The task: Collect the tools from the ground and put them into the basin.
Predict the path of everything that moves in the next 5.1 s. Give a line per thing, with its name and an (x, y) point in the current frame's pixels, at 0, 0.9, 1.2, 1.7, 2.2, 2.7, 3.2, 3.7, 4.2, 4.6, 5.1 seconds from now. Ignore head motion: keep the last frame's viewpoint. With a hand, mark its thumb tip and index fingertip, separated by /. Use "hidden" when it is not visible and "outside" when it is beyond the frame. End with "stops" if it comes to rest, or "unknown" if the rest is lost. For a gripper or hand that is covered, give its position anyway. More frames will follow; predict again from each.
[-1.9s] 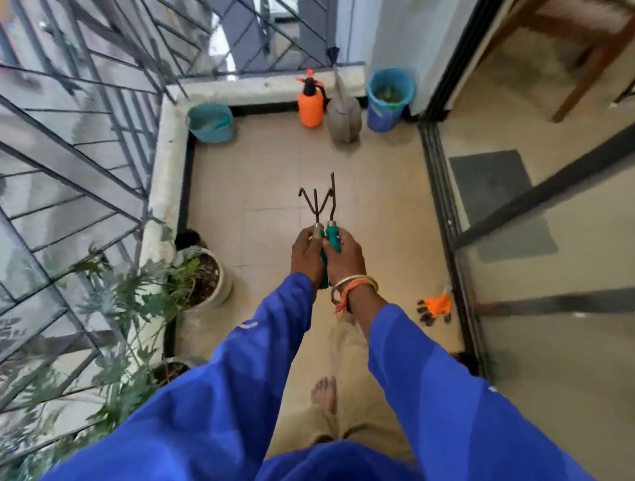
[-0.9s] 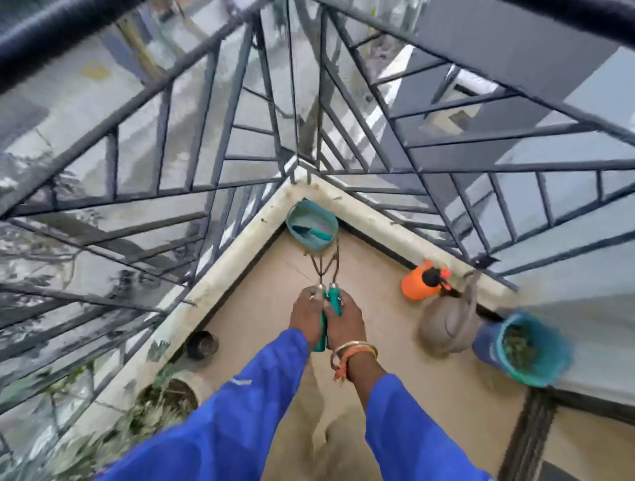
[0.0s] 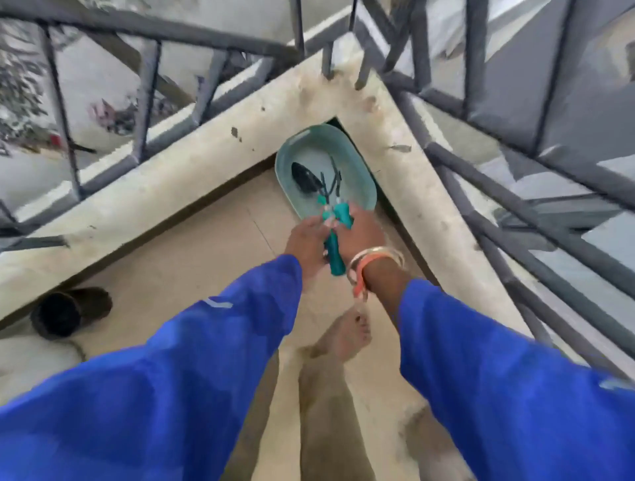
teal-handled hand cultivator: (328, 220) (320, 182) (321, 181) (322, 183) (322, 183) hidden hidden hidden hidden hidden hidden
teal-handled hand weeder: (339, 200) (334, 175) (332, 177) (338, 182) (338, 182) hidden hidden hidden hidden hidden hidden
left hand: (331, 227)/(335, 225) (333, 197)/(342, 193) (332, 203)/(338, 194) (336, 202)/(327, 175) (332, 202)/(316, 152) unknown
right hand: (336, 225)/(337, 214) (342, 195)/(346, 195) (343, 197)/(345, 199) (350, 208)/(353, 192) (367, 238)/(367, 204) unknown

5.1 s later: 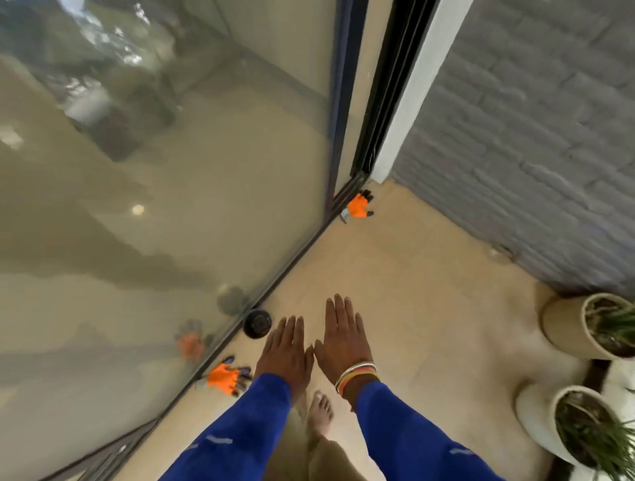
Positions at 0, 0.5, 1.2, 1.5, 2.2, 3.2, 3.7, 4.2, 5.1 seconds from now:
orange and grey glove: (357, 206) (357, 206) (357, 206) (360, 207) (345, 236) (260, 365) (233, 386) (232, 390) (217, 396)
orange and grey glove: (225, 378) (225, 378) (225, 378) (225, 378) (225, 378) (225, 378) (225, 378) (225, 378) (199, 392)
left hand: (313, 333)/(300, 304) (365, 232)/(360, 216) (352, 224)/(349, 211) (356, 218)/(355, 216) (336, 220)/(338, 220) (240, 370)/(241, 366) (214, 385)/(206, 392) (211, 394)/(204, 399) (205, 405)/(199, 403)
right hand: (317, 329)/(335, 290) (379, 238)/(390, 217) (362, 223)/(361, 213) (360, 220)/(364, 212) (344, 231)/(345, 233) (254, 368)/(257, 365) (232, 383)/(233, 381) (229, 385)/(227, 377) (214, 393)/(211, 389)

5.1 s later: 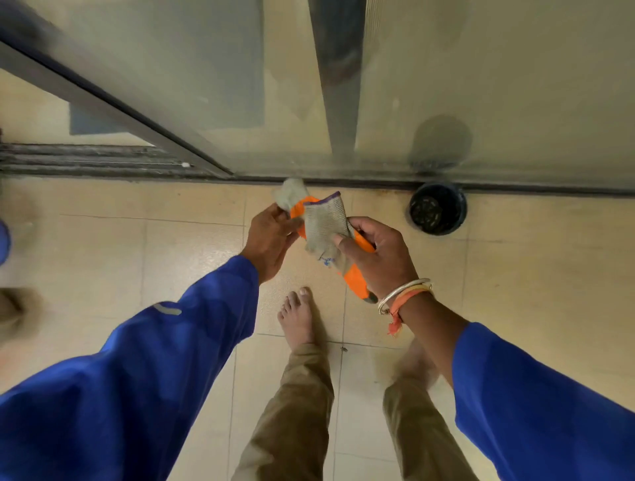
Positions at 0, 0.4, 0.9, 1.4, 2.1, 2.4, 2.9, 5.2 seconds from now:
orange and grey glove: (334, 241) hidden hidden hidden hidden hidden outside outside
orange and grey glove: (301, 203) (243, 142) hidden hidden hidden hidden outside outside

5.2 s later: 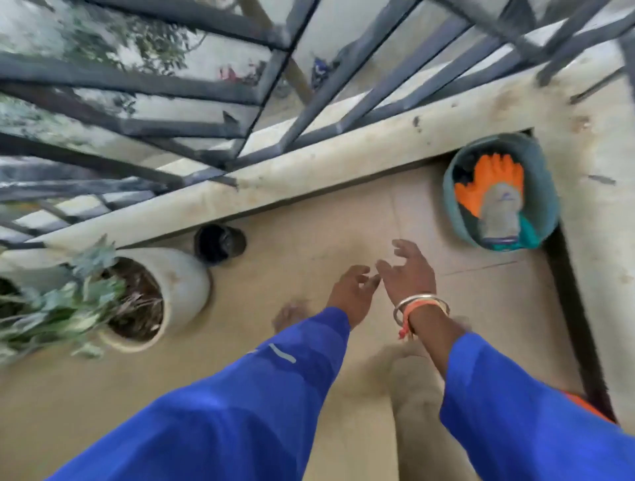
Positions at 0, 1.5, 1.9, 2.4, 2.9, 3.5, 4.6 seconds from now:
small black plastic pot: (218, 243) (372, 271) (489, 298) (521, 277) (525, 272) stops
left hand: (375, 279)/(368, 273) (353, 288)/(356, 264) (467, 306)/(476, 285) (499, 298)/(507, 278) (506, 297)/(513, 270) (491, 323)/(496, 292) unknown
right hand: (378, 257)/(391, 237) (382, 299)/(399, 289) (493, 337)/(512, 326) (515, 313)/(541, 307) (501, 302)/(528, 297) (508, 343)/(547, 338) outside

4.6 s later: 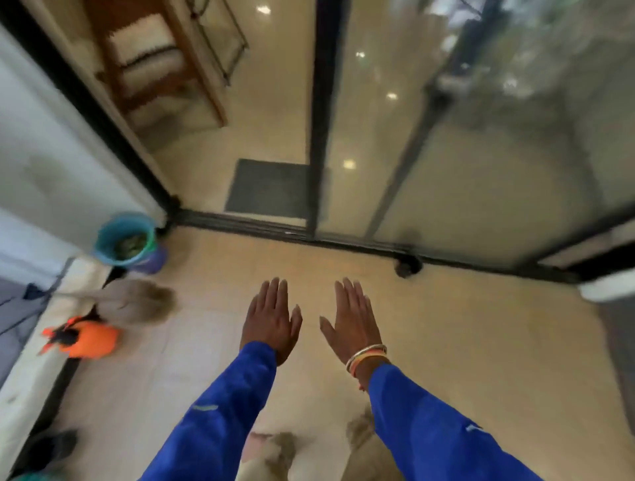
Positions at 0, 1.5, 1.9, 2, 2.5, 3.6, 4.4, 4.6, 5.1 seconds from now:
small black plastic pot: (408, 265) (418, 263) (416, 262) (407, 261) (322, 263) (95, 363) (45, 402) stops
left hand: (298, 302)/(282, 276) (408, 267)/(404, 262) (405, 271)/(403, 263) (397, 271)/(396, 262) (313, 279)/(305, 272) (111, 381)/(95, 383) (61, 417)/(59, 416) (69, 418)/(67, 416) (70, 414)/(64, 414)
right hand: (322, 310)/(340, 275) (424, 272)/(431, 269) (422, 274)/(422, 268) (415, 271)/(415, 265) (331, 269)/(328, 259) (122, 349)/(115, 347) (71, 385)/(66, 387) (75, 388)/(71, 388) (74, 390)/(70, 391)

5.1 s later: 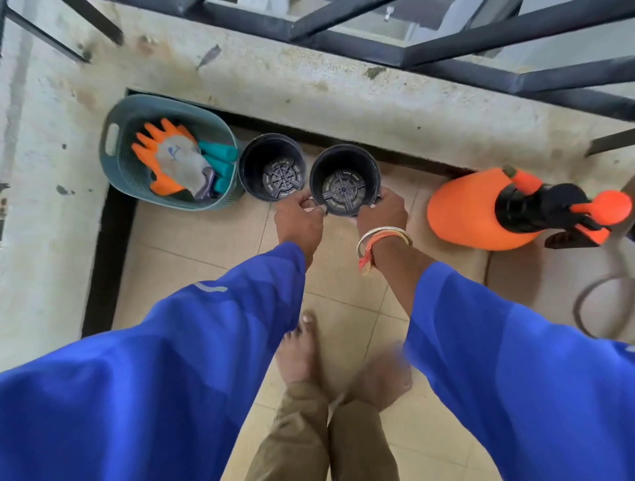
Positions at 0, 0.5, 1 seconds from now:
left hand: (321, 212)/(323, 204) (329, 213)/(328, 200) (335, 214)/(319, 198)

